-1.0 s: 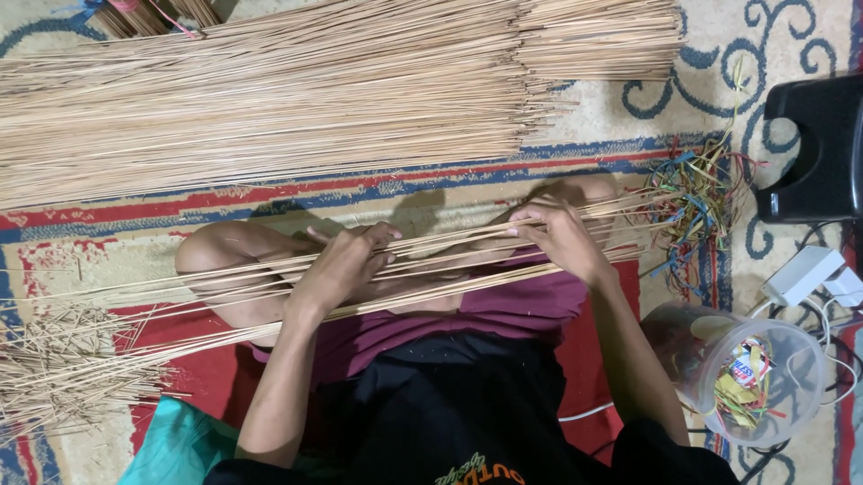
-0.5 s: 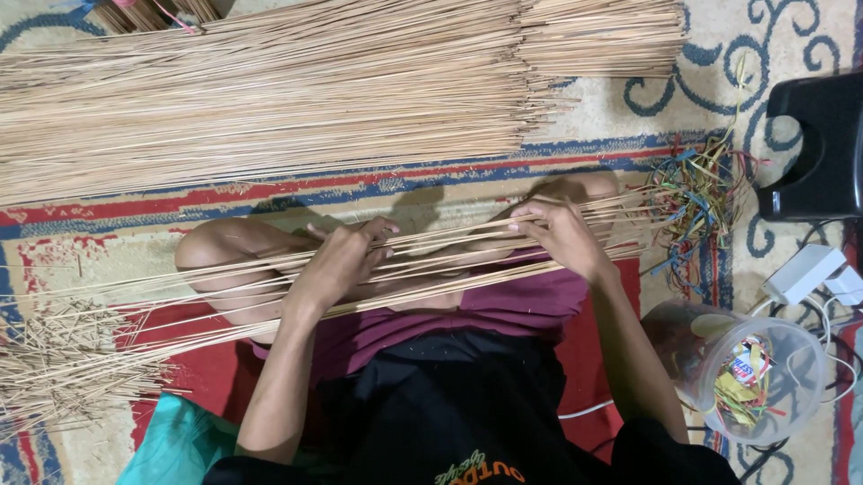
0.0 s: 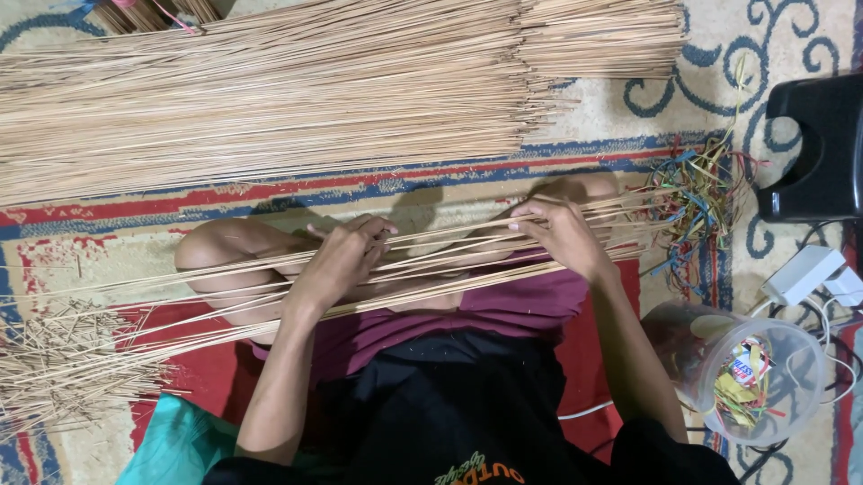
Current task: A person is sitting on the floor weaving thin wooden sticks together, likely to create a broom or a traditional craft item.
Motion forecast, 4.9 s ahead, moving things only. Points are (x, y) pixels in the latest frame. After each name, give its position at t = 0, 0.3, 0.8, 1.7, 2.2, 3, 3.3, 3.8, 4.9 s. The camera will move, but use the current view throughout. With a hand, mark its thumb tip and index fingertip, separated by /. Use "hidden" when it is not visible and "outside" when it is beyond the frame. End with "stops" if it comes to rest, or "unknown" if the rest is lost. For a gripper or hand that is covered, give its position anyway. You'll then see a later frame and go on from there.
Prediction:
bunch of thin wooden sticks: (378, 255) (379, 255) (380, 257) (379, 259) (379, 259) (374, 265) (371, 264) (361, 221) hidden
left hand: (379, 253)/(389, 237) (377, 259)/(391, 237) (377, 260)/(387, 251) (381, 259)/(386, 256) (385, 266)/(388, 260) (392, 264)/(385, 244) (404, 273)/(396, 270) (423, 218)/(401, 216) (444, 311)/(436, 282)
right hand: (517, 225)/(512, 218) (516, 224)/(511, 217) (514, 227)/(509, 220) (513, 237)/(510, 231) (513, 235)/(510, 230) (499, 269)/(492, 239) (506, 260)/(496, 250) (508, 197)/(512, 177) (522, 263)/(535, 263)

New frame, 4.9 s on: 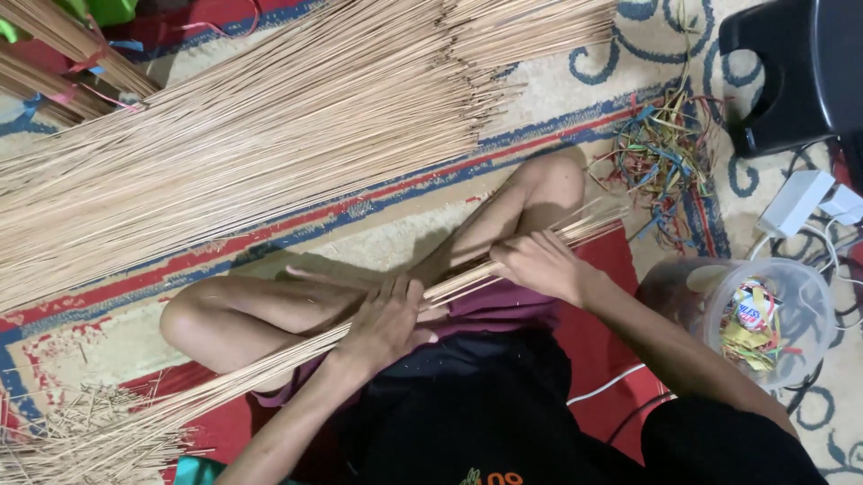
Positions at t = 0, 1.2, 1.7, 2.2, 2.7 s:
bunch of thin wooden sticks: (330, 339) (237, 310) (246, 327) (253, 304) (336, 296)
left hand: (426, 328)/(413, 301) (406, 249)/(390, 238) (436, 246)/(412, 235) (439, 237)/(423, 231) (396, 287)/(393, 287)
right hand: (497, 265)/(511, 262) (539, 189)/(546, 175) (594, 165)/(489, 145) (451, 235)/(463, 203) (472, 275)/(475, 239)

